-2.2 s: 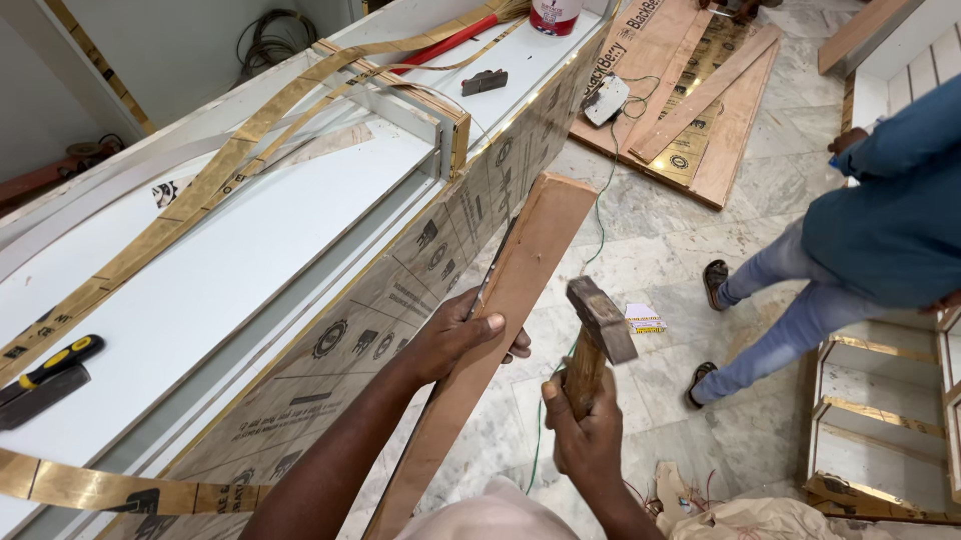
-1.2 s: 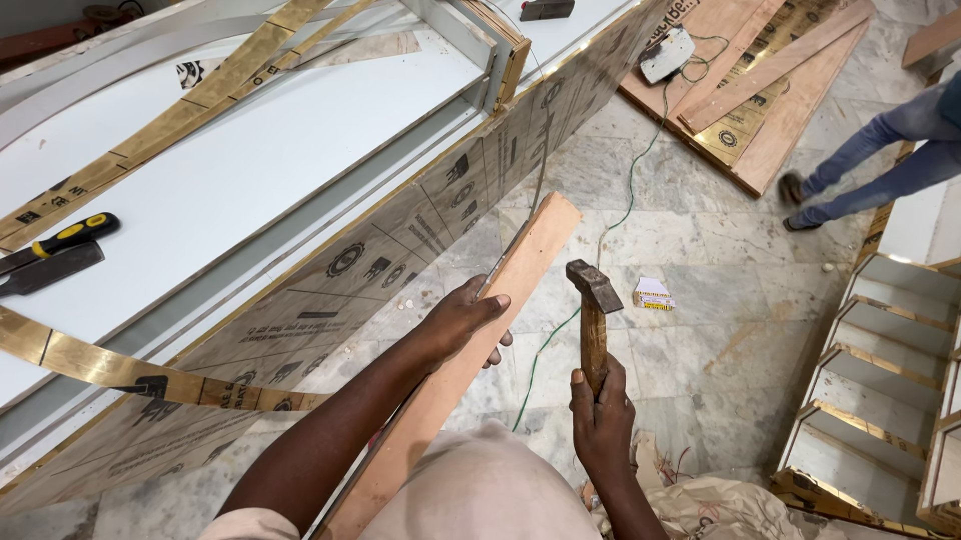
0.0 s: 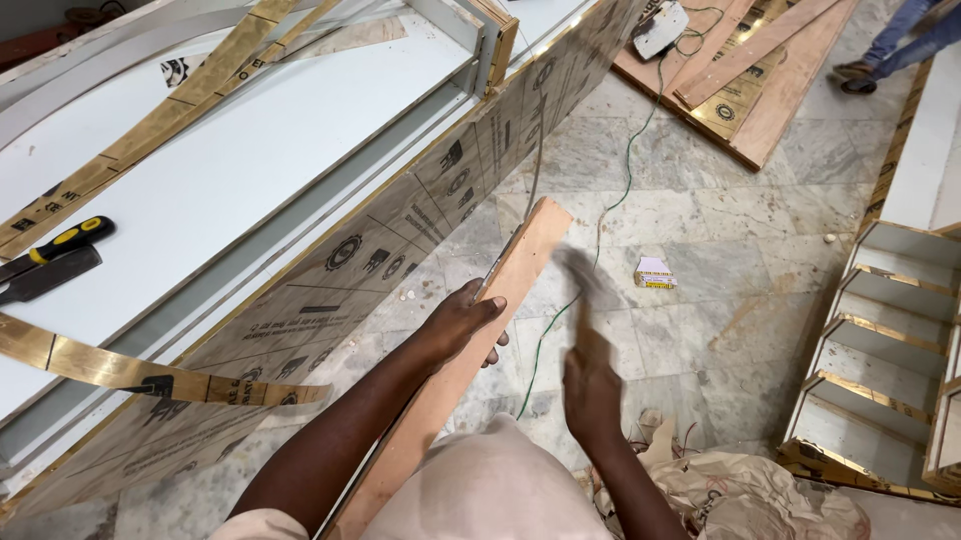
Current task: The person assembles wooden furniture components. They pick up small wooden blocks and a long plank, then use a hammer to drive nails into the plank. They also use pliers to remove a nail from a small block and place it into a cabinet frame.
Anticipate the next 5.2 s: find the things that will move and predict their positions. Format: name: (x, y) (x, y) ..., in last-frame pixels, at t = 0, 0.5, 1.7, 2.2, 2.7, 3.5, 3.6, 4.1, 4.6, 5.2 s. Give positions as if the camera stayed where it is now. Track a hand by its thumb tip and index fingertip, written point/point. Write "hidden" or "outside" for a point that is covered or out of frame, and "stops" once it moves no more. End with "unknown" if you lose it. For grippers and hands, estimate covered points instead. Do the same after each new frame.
long plywood plank with white laminate face: (443, 384) (444, 376) (463, 365) (432, 345) (379, 266) (394, 294) (404, 293) (430, 235) (358, 299) (203, 450)
wooden-handled hammer: (587, 327) (564, 314) (565, 321) (557, 320) (553, 339) (490, 299) (484, 284) (473, 220) (389, 245) (289, 266)
left hand: (497, 300)/(492, 290) (495, 311)/(492, 297) (500, 300)/(497, 281) (470, 280)/(466, 270) (391, 242)/(398, 225) (405, 305)/(407, 265) (411, 308)/(415, 274) (459, 256)/(403, 205) (351, 288)/(337, 288) (129, 450)/(111, 455)
right hand: (573, 357)/(579, 348) (568, 355)/(577, 340) (565, 355)/(569, 350) (547, 345)/(559, 340) (524, 350)/(531, 349) (461, 307)/(471, 293) (452, 296)/(463, 278) (453, 237)/(455, 223) (402, 255)/(390, 248) (281, 284)/(269, 258)

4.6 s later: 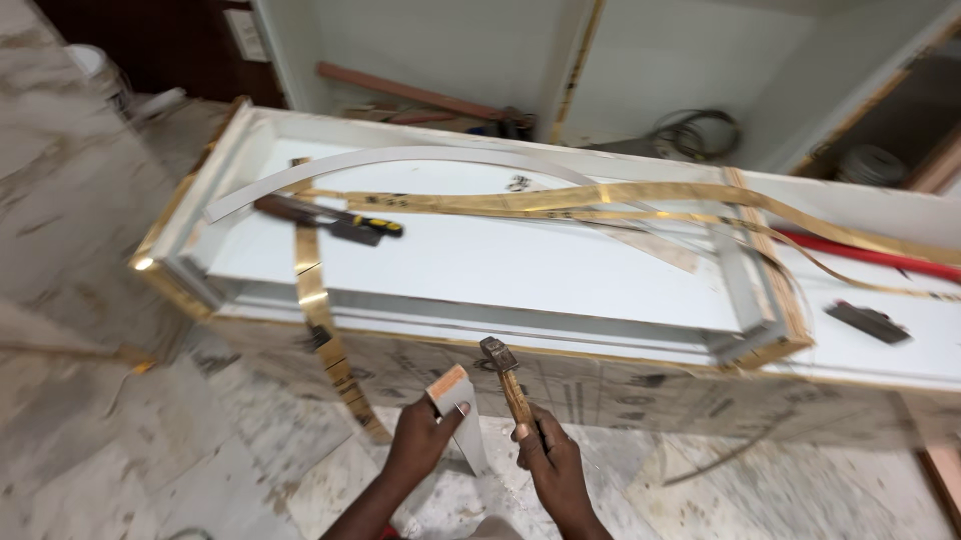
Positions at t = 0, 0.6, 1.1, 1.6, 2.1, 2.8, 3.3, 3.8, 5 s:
long plywood plank with white laminate face: (461, 418) (279, 411) (243, 420) (267, 415) (206, 371) (10, 522) outside outside (181, 55)
wooden-handled hammer: (520, 409) (455, 349) (431, 280) (428, 272) hidden hidden hidden hidden hidden
left hand: (464, 407)/(458, 395) (257, 369)/(251, 359) (229, 386)/(197, 378) (249, 396)/(229, 406) (189, 389)/(162, 380) outside outside outside (164, 84)/(174, 89)
right hand: (519, 428)/(519, 411) (431, 355)/(444, 332) (410, 288)/(408, 268) (406, 294)/(394, 277) (252, 423)/(245, 398) outside outside outside (153, 36)/(170, 45)

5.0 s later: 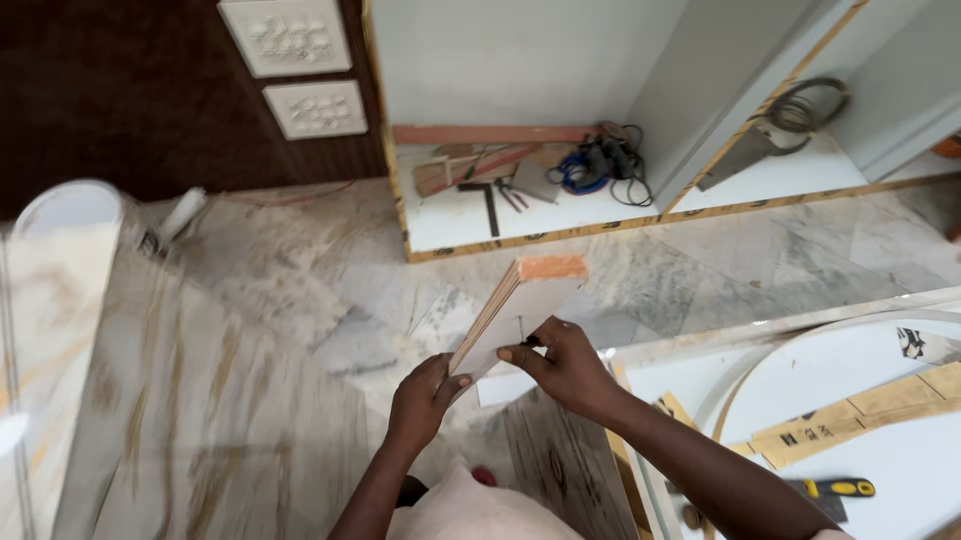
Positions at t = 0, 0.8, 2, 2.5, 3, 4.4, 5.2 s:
long plywood plank with white laminate face: (495, 333) (554, 158) (707, 194) hidden hidden (716, 84) (711, 78)
red-handled pincer pliers: (509, 195) (509, 195) (509, 195) (510, 196) (512, 207) (799, 66) (714, 113)
left hand: (467, 374)/(456, 359) (551, 172)/(545, 169) (673, 190)/(681, 172) (527, 213)/(508, 204) (515, 217)/(510, 218) (749, 89)/(776, 68) (757, 61)/(788, 37)
right hand: (504, 351)/(508, 342) (563, 146)/(573, 142) (742, 184)/(777, 207) unknown

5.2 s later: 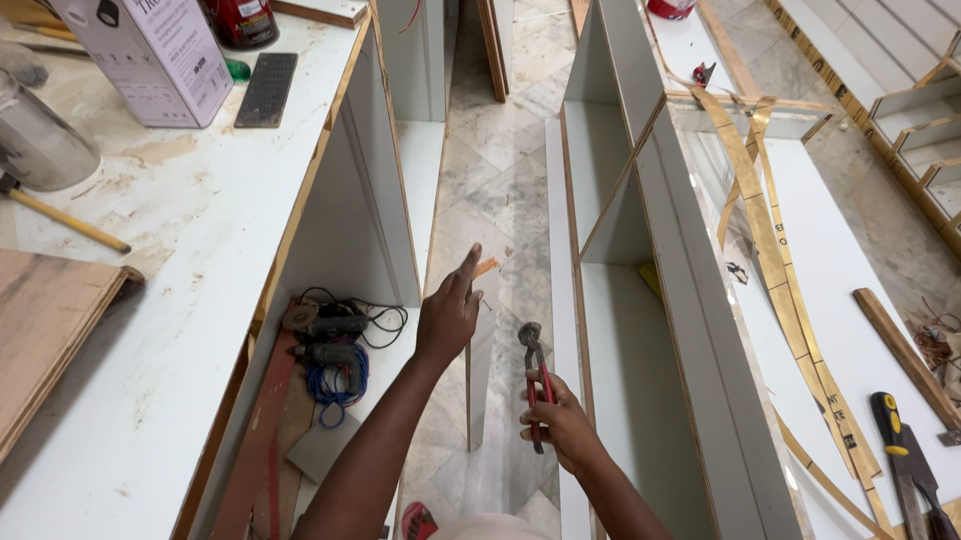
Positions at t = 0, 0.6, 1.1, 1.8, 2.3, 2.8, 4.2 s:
red-handled pincer pliers: (536, 378) (511, 355) (515, 343) (511, 342) (500, 334) (499, 330) (647, 219)
left hand: (480, 294)/(475, 256) (489, 289)/(488, 257) (498, 285)/(497, 254) (502, 284)/(493, 260) (481, 270)/(473, 250) (488, 270)/(480, 249) (499, 302)/(476, 303)
right hand: (529, 409)/(532, 371) (517, 387)/(511, 363) (524, 379)/(519, 355) (498, 377)/(502, 375) (494, 358)/(494, 351) (494, 364)/(498, 341) (612, 296)/(639, 260)

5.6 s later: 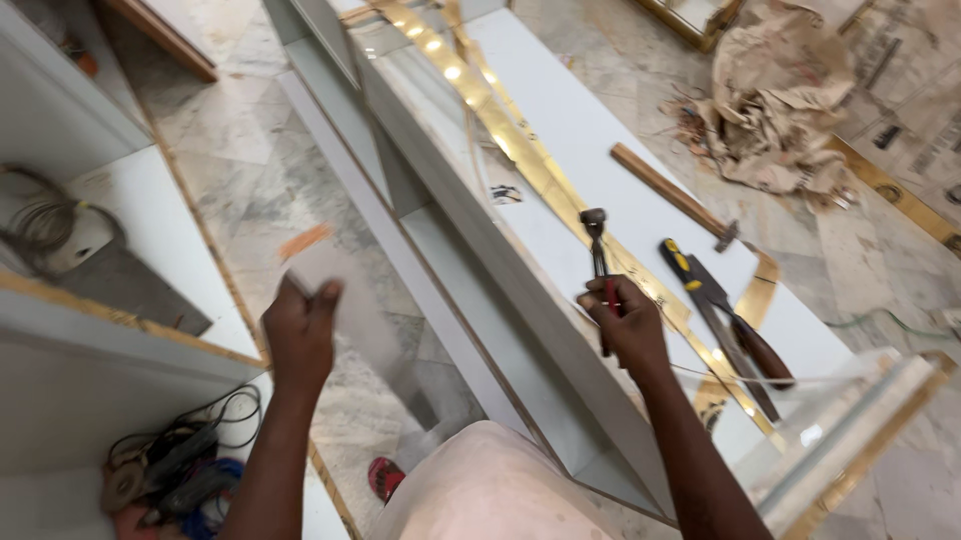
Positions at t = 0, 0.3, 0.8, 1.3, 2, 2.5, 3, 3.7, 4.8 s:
long plywood plank with white laminate face: (365, 327) (322, 277) (239, 175) (192, 210) (231, 281) (266, 339) (299, 313) (270, 350) (239, 326)
red-handled pincer pliers: (602, 270) (433, 282) (302, 287) (160, 171) (316, 279) (294, 310) (306, 260) (258, 278) (300, 308)
left hand: (338, 281)/(327, 281) (297, 208)/(308, 194) (151, 298)/(116, 242) (280, 460)/(254, 451) (249, 362)/(239, 374) (250, 310)/(266, 327) (304, 328)/(326, 317) (224, 300)/(204, 286) (225, 255)/(204, 255)
right hand: (584, 304)/(590, 296) (407, 322)/(418, 284) (257, 296)/(271, 264) (88, 128)/(120, 136) (307, 302)/(317, 291) (297, 355)/(300, 333) (283, 323)/(310, 284) (259, 315)/(266, 301) (293, 333)/(298, 315)

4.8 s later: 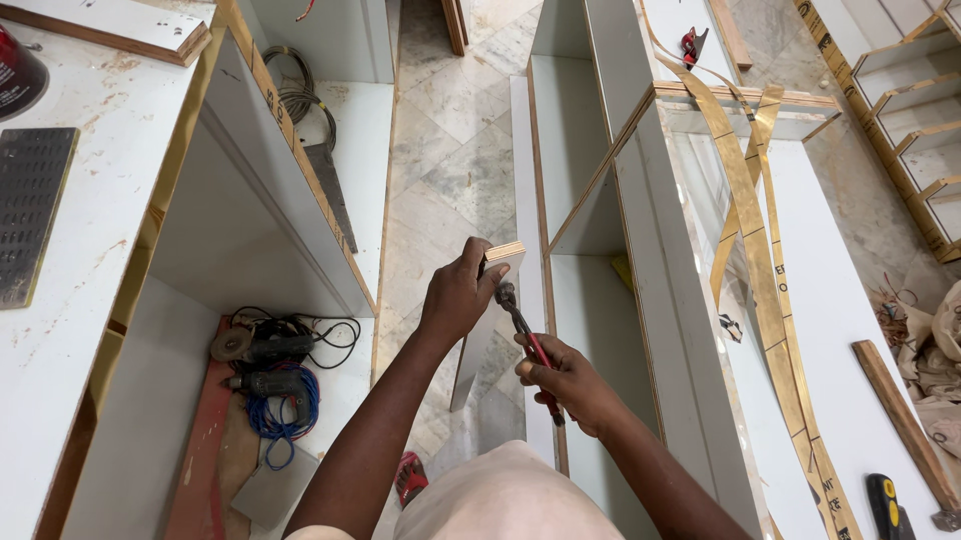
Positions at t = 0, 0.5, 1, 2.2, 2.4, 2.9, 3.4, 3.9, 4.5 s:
long plywood plank with white laminate face: (479, 330) (476, 325) (470, 319) (476, 325) (498, 320) (594, 341) (604, 345) (601, 345) (596, 344)
red-handled pincer pliers: (530, 342) (518, 334) (504, 319) (515, 350) (603, 344) (842, 466) (857, 528) (849, 502) (753, 450)
left hand: (505, 266)/(486, 254) (502, 262)/(486, 248) (492, 251)/(476, 239) (487, 258)/(471, 251) (513, 264)/(497, 252) (624, 303)/(609, 289) (627, 300)/(611, 284) (623, 302)/(604, 286) (615, 297)/(595, 284)
right hand: (521, 365)/(518, 343) (502, 360)/(510, 346) (492, 345)/(496, 325) (515, 374)/(518, 358) (586, 374)/(605, 350) (820, 500)/(860, 485) outside (830, 539)/(855, 523) (779, 458)/(779, 462)

